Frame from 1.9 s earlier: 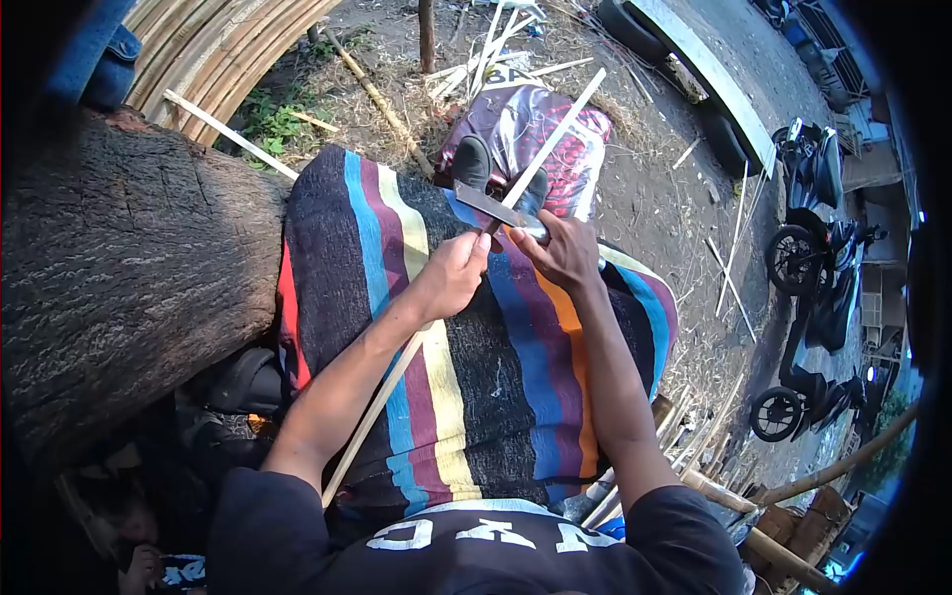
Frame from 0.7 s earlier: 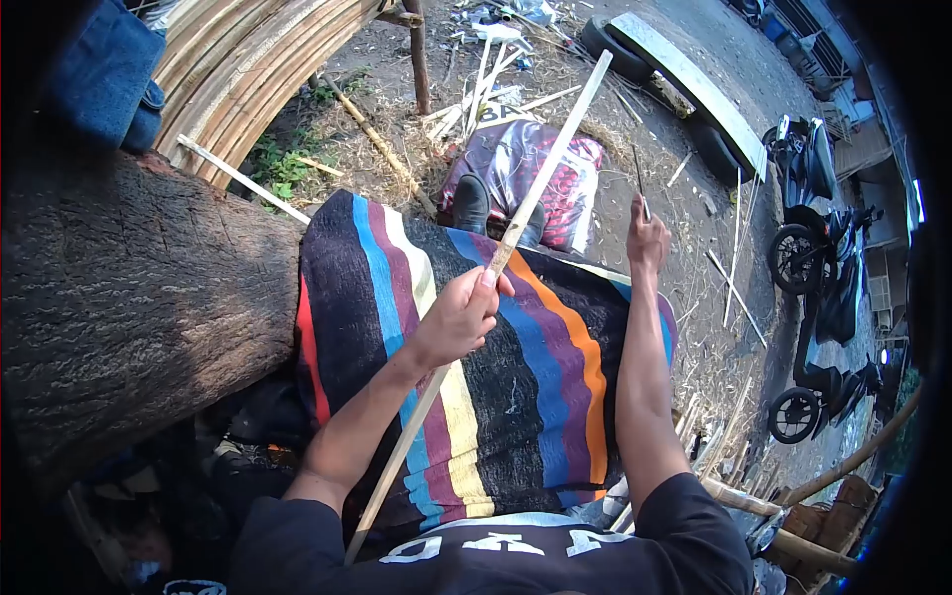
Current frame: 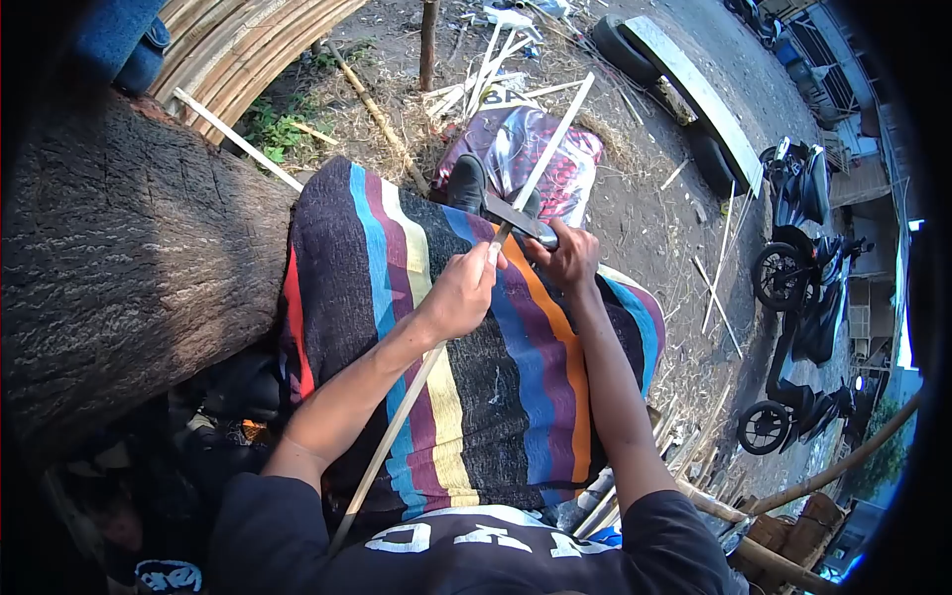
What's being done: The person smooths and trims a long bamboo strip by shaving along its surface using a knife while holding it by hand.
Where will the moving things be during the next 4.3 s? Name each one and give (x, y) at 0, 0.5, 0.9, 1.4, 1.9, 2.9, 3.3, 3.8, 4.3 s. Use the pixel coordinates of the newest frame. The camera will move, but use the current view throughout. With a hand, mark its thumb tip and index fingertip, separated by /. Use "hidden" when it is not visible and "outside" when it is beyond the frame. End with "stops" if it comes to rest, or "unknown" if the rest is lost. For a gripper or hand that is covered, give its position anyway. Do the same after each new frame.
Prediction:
long bamboo strip: (473, 286) (471, 289) (469, 281) (471, 290) (493, 294) (461, 285) (480, 314) (484, 284) (463, 302)
knife: (524, 222) (629, 187) (511, 225) (528, 222) (557, 213) (509, 211) (525, 242) (558, 215) (532, 207)
left hand: (495, 254)/(497, 270) (493, 250)/(501, 266) (491, 245)/(499, 267) (500, 258)/(500, 275) (531, 252)/(536, 273) (490, 245)/(505, 264) (511, 280)/(507, 290) (502, 239)/(514, 266) (493, 266)/(494, 277)
right hand: (520, 241)/(556, 242) (614, 195)/(612, 227) (509, 247)/(547, 246) (527, 235)/(552, 229) (559, 223)/(584, 214) (539, 237)/(549, 220) (544, 242)/(552, 232) (567, 229)/(577, 227) (543, 221)/(551, 217)

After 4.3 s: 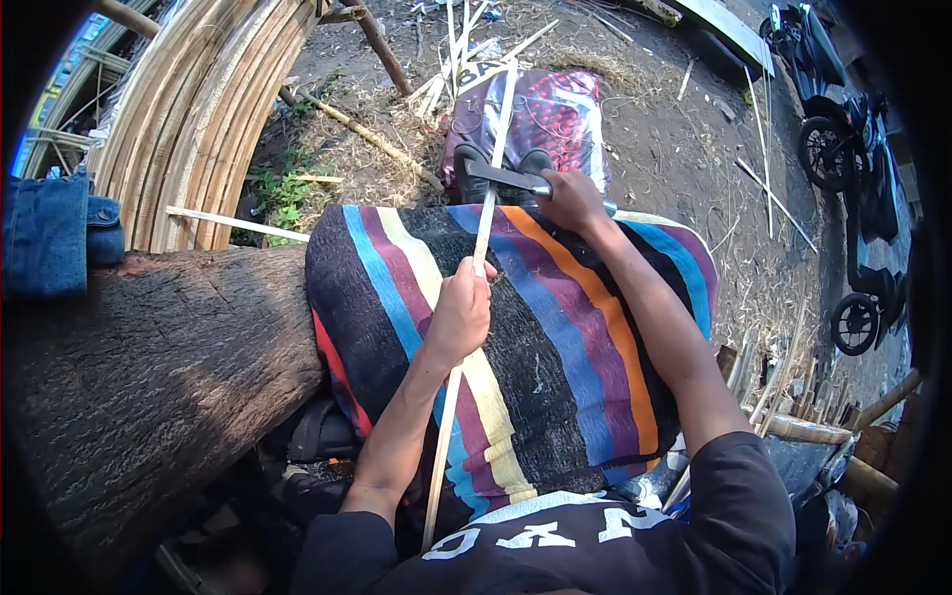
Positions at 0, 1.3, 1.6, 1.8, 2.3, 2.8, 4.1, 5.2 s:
long bamboo strip: (470, 309) (473, 292) (486, 299) (482, 290) (470, 296) (536, 314) (487, 306) (492, 299)
knife: (522, 181) (493, 231) (536, 165) (504, 208) (503, 215) (624, 120) (518, 218) (505, 216)
left hand: (487, 265)/(497, 273) (482, 253)/(490, 261) (493, 266)/(500, 273) (490, 253)/(500, 264) (481, 254)/(488, 262) (533, 293)/(539, 298) (490, 265)/(504, 282) (492, 261)/(504, 270)
right hand: (539, 191)/(546, 183) (516, 232)/(521, 219) (544, 182)/(549, 179) (527, 221)/(532, 212) (520, 218)/(523, 202) (609, 141)/(616, 146) (526, 222)/(536, 216) (539, 228)/(544, 218)

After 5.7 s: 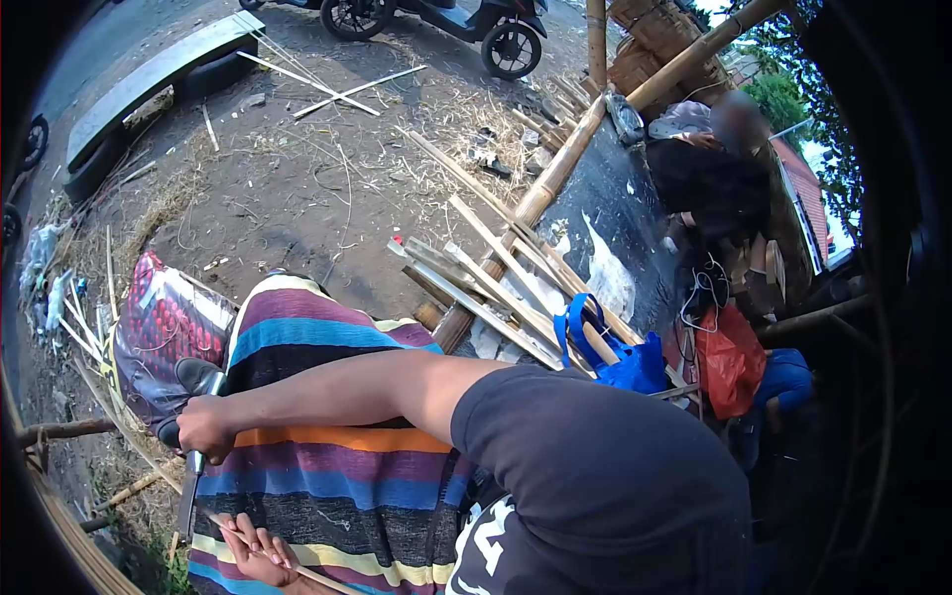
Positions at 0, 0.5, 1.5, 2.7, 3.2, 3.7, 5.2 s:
long bamboo strip: (247, 541) (229, 527) (247, 554) (245, 548) (244, 547) (241, 546) (250, 540)
knife: (193, 469) (174, 449) (182, 474) (187, 474) (185, 477) (156, 452) (170, 495)
left hand: (221, 528)/(231, 524) (222, 525)/(234, 526) (216, 538)/(230, 540) (210, 529)/(222, 529) (212, 529)/(223, 528) (208, 536)/(206, 521) (221, 531)/(226, 521)
right hand: (213, 450)/(206, 442) (206, 438)/(202, 429) (195, 465)/(194, 457) (197, 459)/(195, 450) (197, 465)/(197, 455) (184, 478)/(192, 473) (202, 515)/(214, 507)

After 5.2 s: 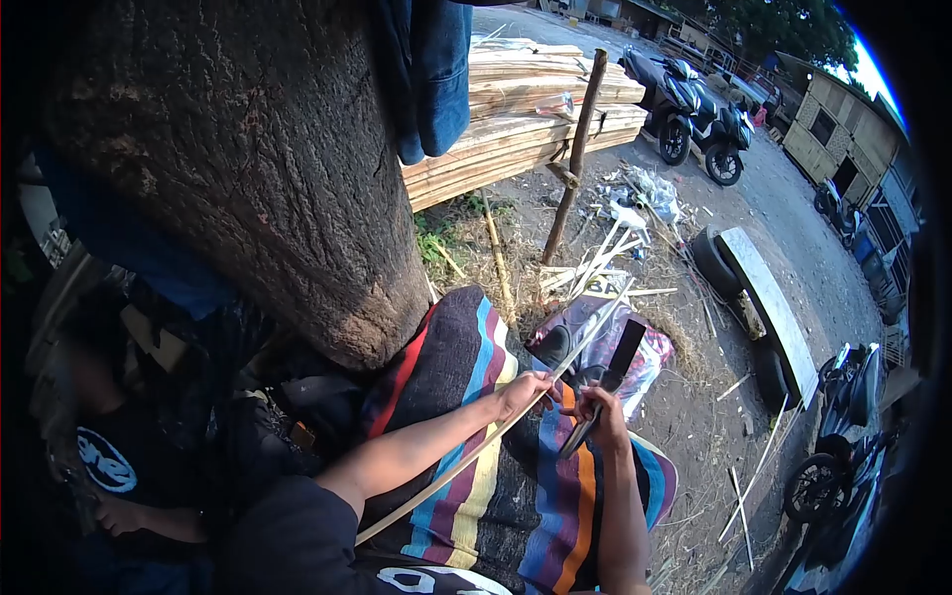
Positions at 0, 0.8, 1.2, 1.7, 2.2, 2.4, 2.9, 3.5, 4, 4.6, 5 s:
long bamboo strip: (533, 400) (531, 406) (517, 421) (518, 422) (518, 427) (515, 428) (517, 430) (516, 433) (521, 424) (539, 403) (533, 408)
knife: (614, 372) (610, 373) (591, 374) (587, 382) (573, 386) (569, 382) (572, 379) (586, 379) (587, 374) (587, 370) (572, 380)
right hand: (589, 387)/(591, 401) (589, 388)/(592, 401) (576, 393)/(581, 403) (583, 393)/(594, 398) (569, 394)/(580, 397) (578, 385)/(586, 405) (577, 379)/(582, 403) (585, 377)/(591, 388) (587, 381)/(598, 383) (590, 376)/(603, 389) (573, 385)/(591, 396)

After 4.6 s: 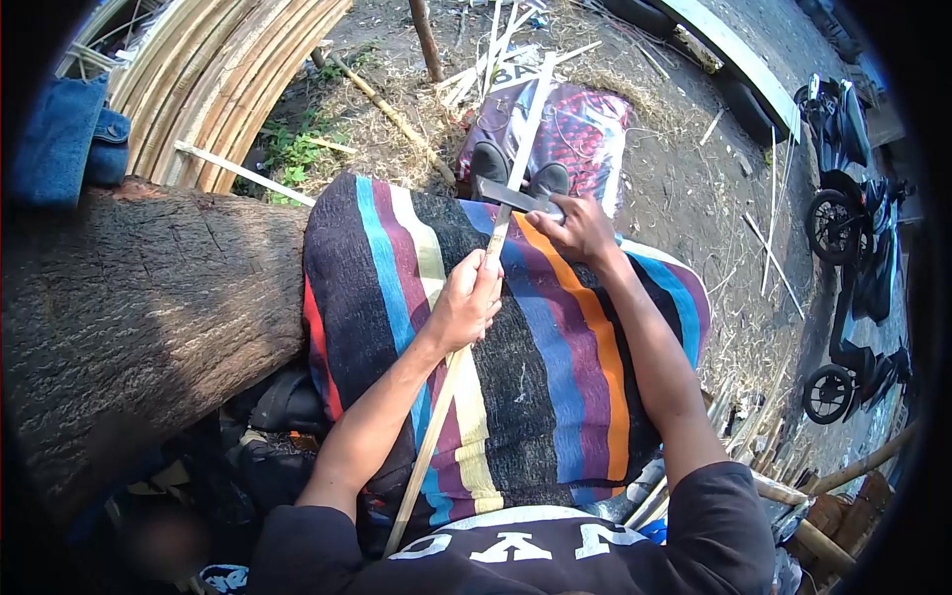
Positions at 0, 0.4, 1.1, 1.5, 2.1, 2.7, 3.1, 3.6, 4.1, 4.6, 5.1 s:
long bamboo strip: (474, 297) (472, 303) (466, 301) (468, 307) (475, 307) (493, 317) (484, 301) (517, 294) (500, 308) (478, 306) (465, 336)
knife: (525, 202) (513, 225) (508, 204) (516, 200) (522, 201) (577, 159) (530, 190) (596, 166) (577, 173) (535, 191) (550, 181)
left hand: (496, 258)/(500, 280) (494, 258)/(497, 275) (487, 261)/(485, 274) (487, 265)/(485, 276) (499, 277)/(496, 288) (512, 289)/(510, 301) (505, 278)/(502, 291) (521, 298)/(516, 310) (510, 298)/(499, 307) (480, 329)/(474, 338) (463, 362)/(461, 369)
right hand: (532, 212)/(561, 214) (515, 234)/(549, 229) (510, 230)/(547, 230) (515, 223)/(549, 223) (531, 216)/(568, 216) (558, 183)/(585, 187) (537, 203)/(556, 194) (593, 182)/(608, 179) (573, 186)/(599, 193) (548, 203)/(582, 207) (552, 202)/(585, 206)

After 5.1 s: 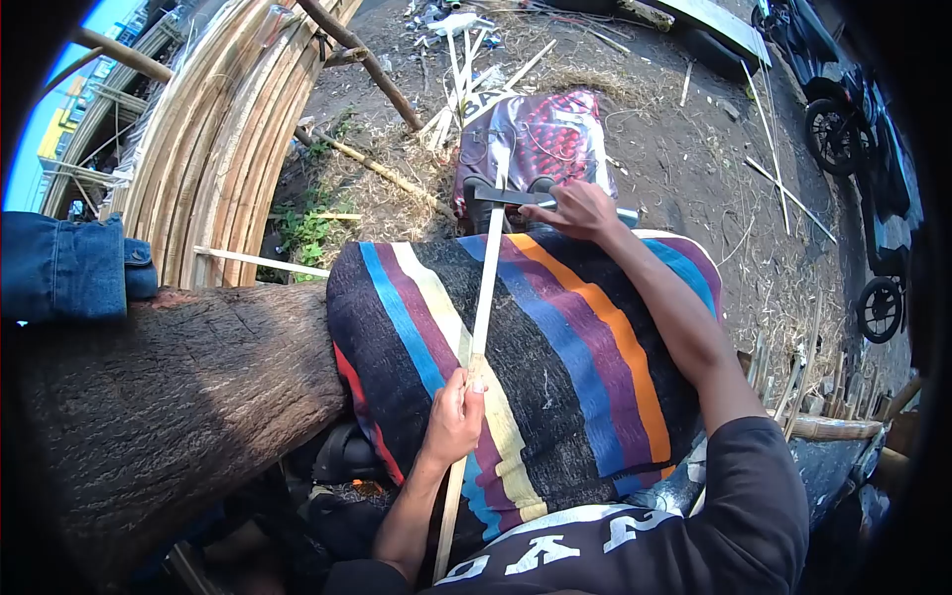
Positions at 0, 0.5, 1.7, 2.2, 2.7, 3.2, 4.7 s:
long bamboo strip: (476, 360) (478, 371) (478, 321) (474, 329) (472, 328) (471, 329) (482, 352)
knife: (521, 198) (528, 193) (503, 230) (496, 245) (493, 242) (486, 248) (549, 157)
left hand: (479, 383)/(480, 390) (478, 408)/(482, 415) (489, 280)/(499, 292) (481, 290)/(484, 304) (478, 288)/(482, 297) (483, 294)/(486, 302) (485, 369)/(492, 376)
right hand: (526, 217)/(563, 210) (531, 209)/(570, 207) (511, 251)/(549, 235) (499, 262)/(539, 247) (495, 259)/(534, 243) (498, 259)/(536, 242) (546, 184)/(568, 193)

